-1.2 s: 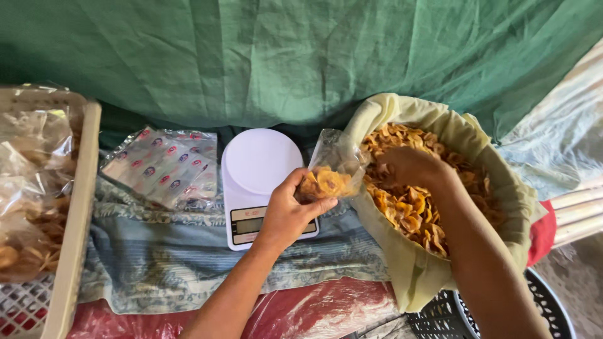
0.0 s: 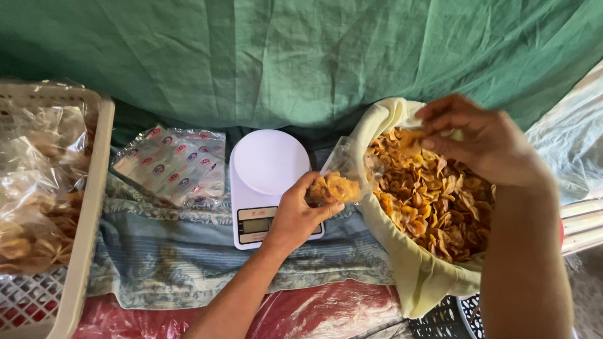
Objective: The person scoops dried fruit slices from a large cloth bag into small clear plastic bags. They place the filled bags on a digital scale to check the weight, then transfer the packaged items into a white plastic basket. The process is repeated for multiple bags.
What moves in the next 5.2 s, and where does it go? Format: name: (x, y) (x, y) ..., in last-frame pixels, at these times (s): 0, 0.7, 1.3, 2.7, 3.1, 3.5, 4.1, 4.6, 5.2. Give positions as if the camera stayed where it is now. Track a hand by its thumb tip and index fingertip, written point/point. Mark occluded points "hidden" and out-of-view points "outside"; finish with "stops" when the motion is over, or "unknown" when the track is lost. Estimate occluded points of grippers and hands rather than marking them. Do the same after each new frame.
small clear plastic bag of dried fruit slices: (337, 179) (330, 173) (284, 138) (261, 162) (261, 162) (261, 162) (261, 162) (292, 167) (312, 170)
left hand: (343, 207)/(331, 179) (345, 203)/(331, 173) (345, 258)/(348, 254) (227, 149)/(236, 165) (231, 150)/(239, 167) (231, 152)/(241, 160) (258, 182)/(260, 176) (284, 179)/(265, 169) (309, 196)/(313, 181)
right hand: (418, 151)/(413, 141) (358, 177)/(354, 170) (306, 133)/(302, 125) (326, 152)/(324, 147) (322, 160)/(317, 152) (317, 177)/(321, 170) (313, 183)/(300, 178) (322, 172)/(322, 167) (331, 166)/(326, 130)

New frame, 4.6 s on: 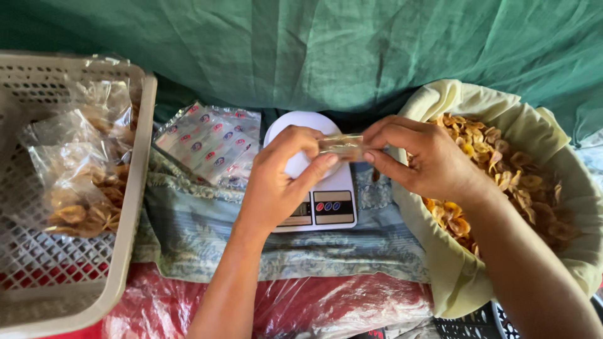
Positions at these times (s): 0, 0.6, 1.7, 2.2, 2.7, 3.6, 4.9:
small clear plastic bag of dried fruit slices: (341, 148) (361, 154) (348, 150) (349, 161) (361, 147) (101, 242) (101, 242)
left hand: (330, 160)/(311, 149) (352, 180)/(357, 164) (348, 175)/(349, 160) (351, 173)/(352, 159) (349, 168)/(352, 145) (311, 138)/(314, 135) (216, 153)/(208, 145)
right hand: (371, 156)/(372, 151) (385, 150)/(382, 109) (371, 174)/(360, 137) (380, 158)/(370, 112) (351, 121)/(349, 112) (31, 250)/outside (239, 163)/(226, 156)

